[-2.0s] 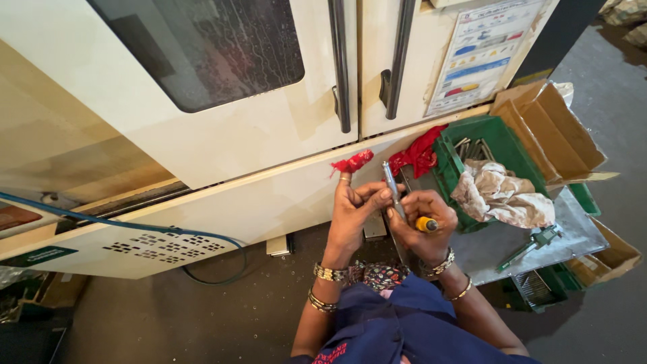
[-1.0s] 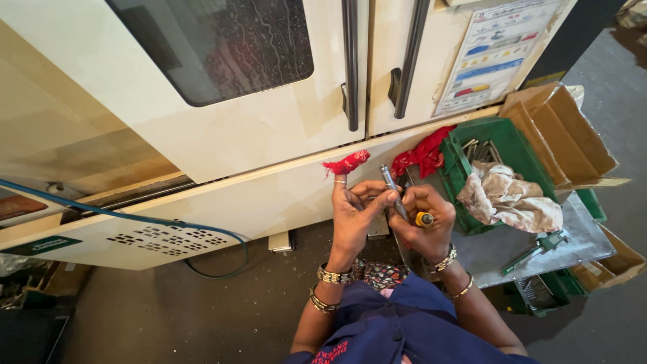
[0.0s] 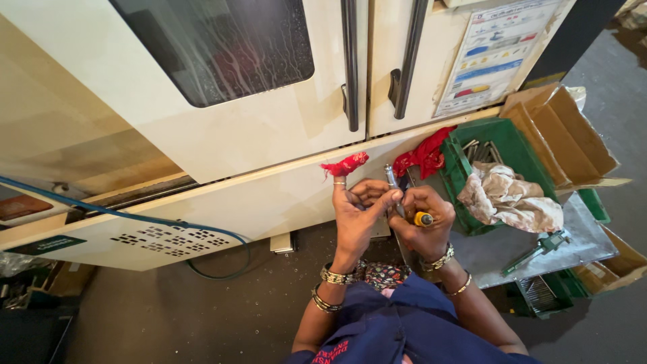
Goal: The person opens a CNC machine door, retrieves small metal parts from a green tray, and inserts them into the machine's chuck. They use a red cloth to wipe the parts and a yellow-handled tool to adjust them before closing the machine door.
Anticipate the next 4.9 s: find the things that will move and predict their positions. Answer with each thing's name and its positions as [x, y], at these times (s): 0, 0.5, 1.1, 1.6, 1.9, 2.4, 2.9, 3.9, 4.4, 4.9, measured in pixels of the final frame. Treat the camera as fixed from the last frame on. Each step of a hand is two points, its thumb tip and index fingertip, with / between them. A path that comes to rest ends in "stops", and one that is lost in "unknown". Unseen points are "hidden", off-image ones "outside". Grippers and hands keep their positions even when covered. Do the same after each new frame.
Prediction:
left hand: [393, 193]/[364, 170] [385, 189]/[364, 161] [388, 192]/[371, 166] [389, 195]/[376, 164] [390, 196]/[376, 165] [390, 197]/[375, 166] [390, 196]/[376, 162] [389, 195]/[375, 165] [391, 197]/[374, 164] [390, 197]/[367, 163]
right hand: [394, 211]/[406, 202] [393, 207]/[414, 201] [393, 209]/[409, 214] [394, 210]/[409, 201] [396, 212]/[410, 203] [397, 211]/[411, 205] [397, 211]/[413, 213] [396, 213]/[412, 206] stops

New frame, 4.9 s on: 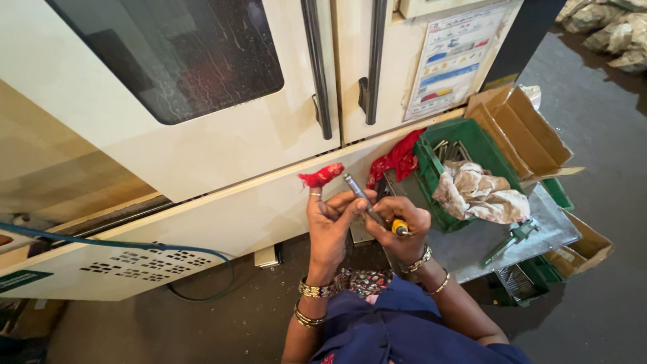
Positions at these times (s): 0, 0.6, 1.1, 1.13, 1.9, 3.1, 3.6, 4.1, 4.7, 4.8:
machined steel pin: [364, 199] [360, 197] [362, 203] [362, 203] [356, 201] [339, 198] [321, 193] [329, 200] stops
yellow-handled deburring tool: [399, 226] [392, 225] [394, 222] [394, 223] [398, 230] [379, 201] [375, 223] [374, 203] stops
left hand: [361, 201]/[337, 171] [360, 200]/[332, 176] [364, 206]/[342, 177] [363, 206]/[341, 177] [354, 191]/[355, 180] [330, 180]/[352, 182] [304, 173]/[321, 177] [321, 182]/[341, 189] [323, 180]/[337, 185] [322, 180]/[335, 184]
right hand: [369, 216]/[381, 208] [361, 216]/[376, 222] [359, 218]/[365, 211] [361, 219]/[365, 210] [373, 235]/[372, 231] [359, 208]/[347, 197] [348, 231]/[340, 222] [349, 208]/[342, 199] [348, 208]/[334, 199] [348, 209]/[333, 199]

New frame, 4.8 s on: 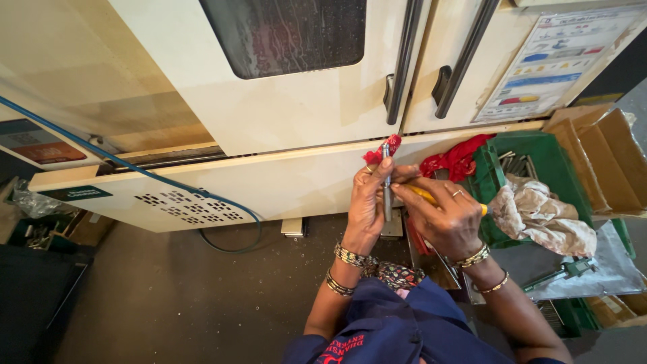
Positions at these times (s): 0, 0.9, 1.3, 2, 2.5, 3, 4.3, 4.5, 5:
machined steel pin: [387, 183] [372, 183] [342, 180] [429, 209] [630, 169] hidden hidden hidden hidden
yellow-handled deburring tool: [433, 197] [398, 222] [501, 280] [497, 269] stops
cream sliding machine door with window: [267, 56] [267, 56] [267, 56] [267, 56] [306, 73] [345, 71] [323, 14] [326, 10] [349, 10]
left hand: [387, 162]/[399, 170] [361, 163]/[372, 144] [338, 170]/[342, 150] [389, 147]/[383, 137] [387, 35]/[356, 33] [388, 32]/[376, 44] [385, 47]/[370, 39] [382, 50]/[369, 42] [384, 59]/[377, 54]
right hand: [408, 199]/[397, 185] [377, 227]/[383, 221] [470, 255]/[482, 252] [429, 214]/[430, 210] [619, 175]/[623, 180] [576, 199]/[584, 202] [487, 206]/[490, 204] [571, 182]/[574, 181] [575, 173]/[581, 185]

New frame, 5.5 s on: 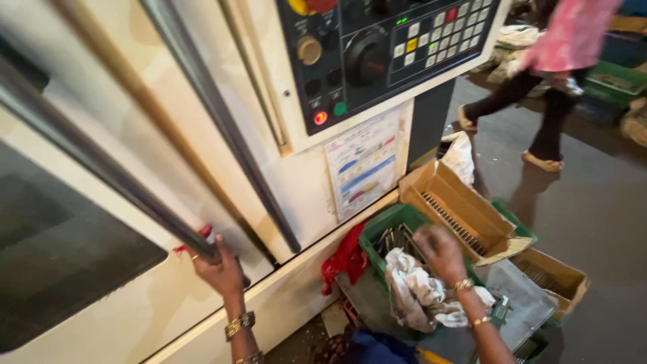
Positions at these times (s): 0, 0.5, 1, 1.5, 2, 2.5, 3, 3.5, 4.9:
stained off-white rag: [430, 295] [435, 303] [429, 292] [422, 260] [212, 335] [174, 338] [382, 291] [456, 360] hidden
cream sliding machine door with window: [91, 258] [50, 269] outside outside outside outside outside outside outside
left hand: [219, 235]/[208, 230] [201, 244]/[180, 252] [165, 256]/[141, 267] [93, 310]/[59, 325] [237, 329]/[205, 315] [202, 353]/[185, 339] outside/[306, 355] outside outside
right hand: [420, 240]/[421, 234] [413, 293]/[409, 284] [424, 281]/[423, 267] [430, 240]/[436, 225] [256, 318]/[240, 312] [275, 345]/[217, 353] [398, 311]/[390, 297] [418, 317]/[428, 309] [89, 192]/[92, 195]

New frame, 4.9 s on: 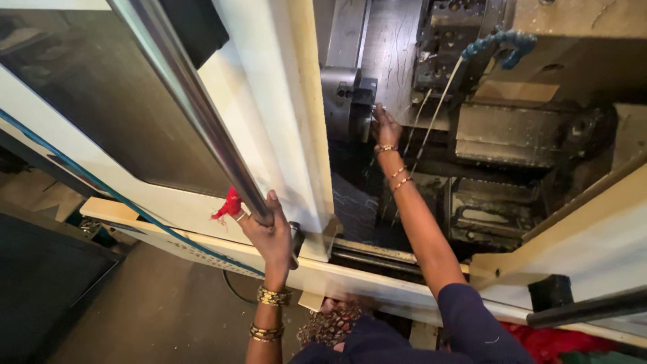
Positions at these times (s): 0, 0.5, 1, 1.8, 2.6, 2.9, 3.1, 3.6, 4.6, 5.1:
cream sliding machine door with window: [162, 136] [128, 148] [125, 144] [159, 147] [168, 150] [168, 147] [165, 144] [204, 146] [332, 216] [383, 203]
slim steel rod: [374, 109] [375, 121] [382, 113] [391, 113] [389, 113] [390, 114] [392, 116] [414, 129] hidden hidden
left hand: [276, 195]/[248, 188] [280, 202]/[248, 191] [277, 203]/[250, 192] [284, 207]/[273, 210] [281, 205]/[248, 195] [283, 209]/[249, 198] [286, 208]/[279, 218] [315, 221]/[291, 210] [383, 228]/[351, 217] [486, 252]/[444, 224]
right hand: [379, 107]/[375, 109] [381, 106]/[379, 107] [380, 108]/[374, 114] [395, 109]/[393, 113] [393, 109]/[389, 115] [394, 109]/[391, 114] [395, 109]/[391, 115] [403, 223]/[419, 217] outside outside

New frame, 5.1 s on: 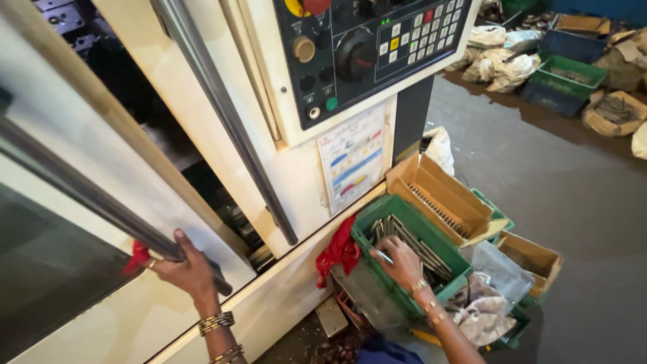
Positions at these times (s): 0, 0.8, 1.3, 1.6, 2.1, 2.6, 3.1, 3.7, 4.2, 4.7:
red cloth: [339, 252] [339, 252] [339, 252] [339, 252] [333, 254] outside outside outside outside outside
cream sliding machine door with window: [76, 268] [79, 257] [60, 280] stops
left hand: [180, 230]/[143, 238] [232, 231]/[207, 234] outside outside outside outside outside outside outside/[273, 357] outside/[311, 360]
right hand: [373, 254]/[378, 251] [400, 269]/[411, 264] [398, 266]/[405, 252] [342, 293]/[335, 267] [315, 249]/[327, 242] [294, 361]/outside outside outside outside outside/[297, 363]

